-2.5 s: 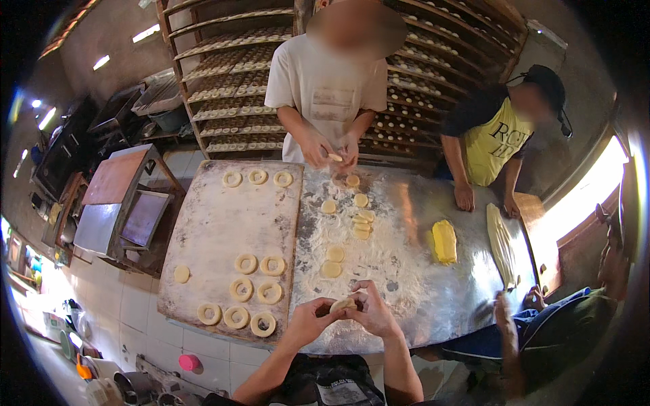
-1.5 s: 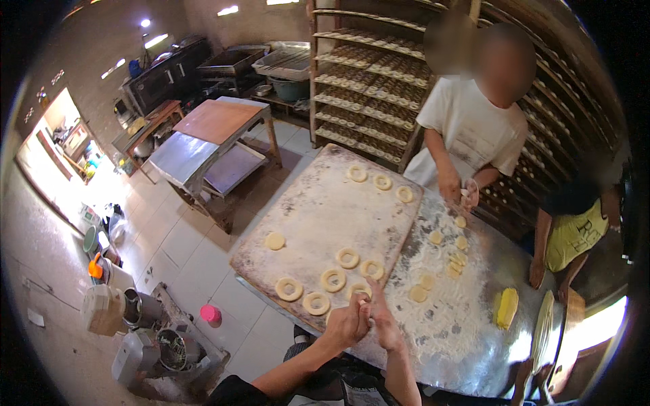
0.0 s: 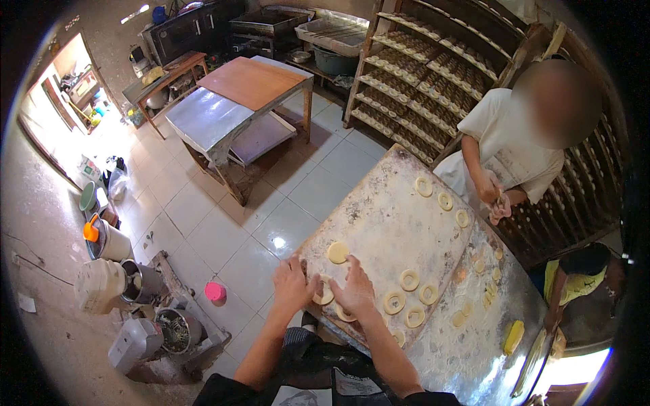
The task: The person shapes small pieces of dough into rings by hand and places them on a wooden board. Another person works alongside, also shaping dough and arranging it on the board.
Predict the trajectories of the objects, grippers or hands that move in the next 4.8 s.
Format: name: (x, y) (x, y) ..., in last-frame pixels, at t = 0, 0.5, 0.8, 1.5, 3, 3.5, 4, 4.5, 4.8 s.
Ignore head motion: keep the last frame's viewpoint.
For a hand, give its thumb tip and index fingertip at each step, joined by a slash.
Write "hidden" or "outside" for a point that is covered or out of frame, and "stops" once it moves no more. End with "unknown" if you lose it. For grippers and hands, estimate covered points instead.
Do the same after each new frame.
dough piece shaped into a ring: (337, 253) (337, 253) (332, 254) (449, 340) (427, 328) (354, 286) (314, 257) (301, 272) (302, 268)
left hand: (317, 277)/(300, 254) (321, 289)/(307, 265) (318, 278)/(311, 260) (438, 340)/(438, 332) (417, 317)/(413, 307) (341, 282)/(342, 277) (310, 251)/(306, 245) (300, 270)/(284, 246) (298, 269)/(280, 246)
right hand: (331, 282)/(352, 256) (337, 270)/(351, 248) (334, 261)/(335, 249) (448, 338)/(454, 336) (440, 326)/(431, 292) (344, 289)/(347, 270) (322, 247)/(317, 242) (305, 269)/(310, 237) (308, 267)/(314, 239)

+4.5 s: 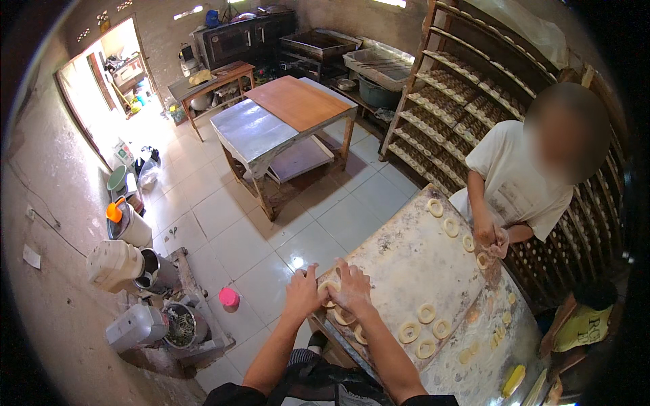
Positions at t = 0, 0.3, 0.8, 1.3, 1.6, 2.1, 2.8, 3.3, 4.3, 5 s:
dough piece shaped into a ring: (465, 356) (465, 356) (465, 356) (466, 372) (471, 380) (475, 387) (450, 369) (417, 329) (395, 305) (391, 317)
left hand: (326, 290)/(314, 265) (324, 289)/(310, 265) (397, 312)/(402, 299) (462, 375)/(458, 368) (466, 384)/(469, 374) (473, 382)/(478, 373) (441, 349)/(438, 348) (411, 324)/(409, 321) (381, 313)/(388, 289) (458, 361)/(457, 351)
right hand: (330, 290)/(340, 260) (334, 288)/(344, 263) (461, 356)/(464, 358) (462, 373)/(472, 369) (469, 375)/(488, 366) (484, 379)/(480, 365) (468, 365)/(454, 340) (411, 333)/(424, 314) (395, 324)/(425, 305) (466, 358)/(475, 352)

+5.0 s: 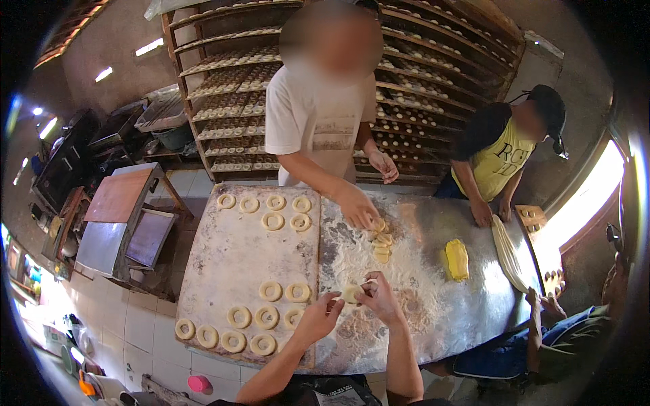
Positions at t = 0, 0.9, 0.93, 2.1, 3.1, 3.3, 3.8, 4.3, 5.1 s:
dough piece shaped into a ring: (352, 293) (347, 316) (344, 315) (214, 312) (214, 301) (214, 309) stops
dough piece shaped into a ring: (381, 259) (381, 259) (381, 259) (381, 259) (381, 259) (381, 259) (383, 256) (376, 280) (355, 302)
left hand: (340, 304)/(335, 295) (338, 315)/(338, 302) (334, 312)/(335, 301) (216, 301)/(219, 299) (221, 312)/(208, 291) (219, 303)/(210, 287) (301, 300)/(301, 292) (359, 292)/(355, 291) (350, 309)/(348, 289)
right hand: (354, 293)/(363, 279) (365, 295)/(351, 288) (359, 295)/(347, 287) (222, 309)/(225, 286) (226, 308)/(232, 282) (286, 279)/(293, 276) (378, 256)/(388, 250) (372, 278)/(380, 268) (355, 298)/(363, 272)

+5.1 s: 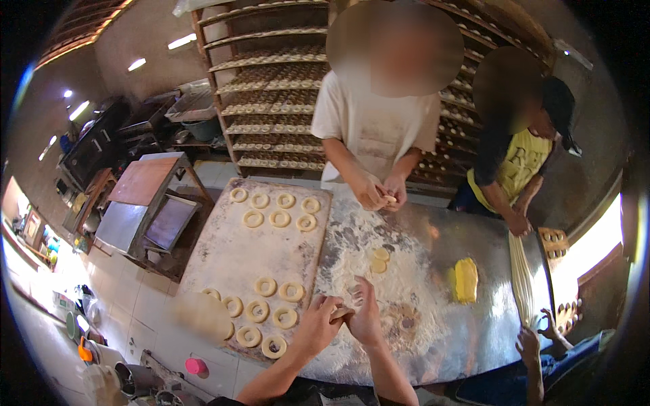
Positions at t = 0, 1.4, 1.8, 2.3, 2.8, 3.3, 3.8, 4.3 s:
dough piece shaped into a ring: (341, 313) (187, 289) (183, 277) (188, 284) stops
dough piece shaped into a ring: (378, 266) hidden hidden hidden (382, 269) (364, 292) (362, 304) (339, 326)
left hand: (338, 319)/(338, 299) (192, 282)/(196, 279) (186, 266)/(183, 262) (191, 285)/(185, 277) (262, 290)/(265, 283) (351, 301)/(347, 294) (357, 312)/(353, 300) (329, 320)/(321, 297)
right hand: (345, 309)/(357, 284) (202, 289)/(202, 264) (194, 263)/(209, 251) (214, 281)/(221, 270) (389, 271)/(398, 270) (363, 296)/(377, 281) (361, 300)/(384, 278) (357, 304)/(350, 291)

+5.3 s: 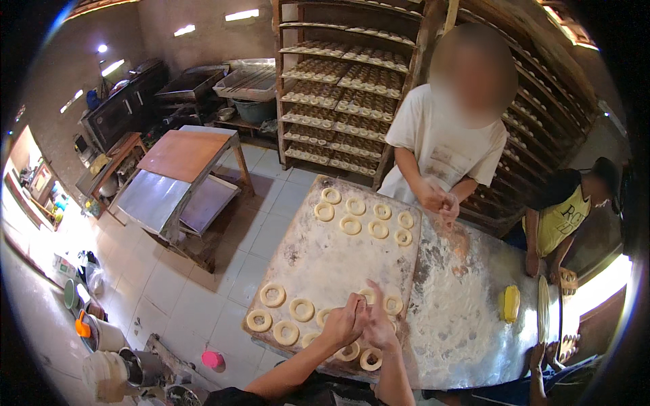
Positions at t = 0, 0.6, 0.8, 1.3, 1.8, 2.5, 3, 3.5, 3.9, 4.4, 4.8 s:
dough piece shaped into a ring: (364, 308) (346, 275) (344, 289) (357, 285) (357, 285) (357, 285) (357, 285) (357, 285) hidden hidden hidden
left hand: (364, 306)/(361, 301) (347, 262)/(340, 253) (341, 280)/(333, 260) (338, 298)/(332, 266) (333, 313)/(322, 290) (243, 383)/(242, 384) (250, 381)/(253, 382) (274, 322)/(268, 318) (287, 321)/(284, 317) (286, 316)/(284, 311) (283, 314)/(281, 310)
right hand: (376, 304)/(378, 286) (359, 271)/(377, 259) (351, 288)/(370, 262) (369, 304)/(388, 281) (451, 342)/(463, 327) (458, 339)/(462, 338) (455, 355)/(454, 355) (486, 371)/(483, 370) (482, 360)/(483, 362) stops

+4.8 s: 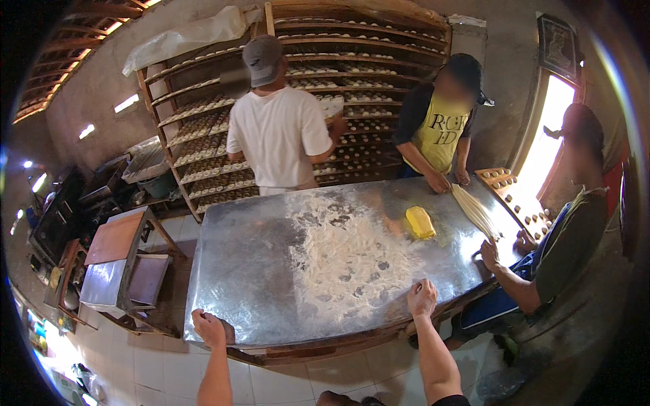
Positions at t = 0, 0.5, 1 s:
left hand: (205, 315)/(202, 312) (200, 309)/(202, 312) (219, 316)/(219, 320)

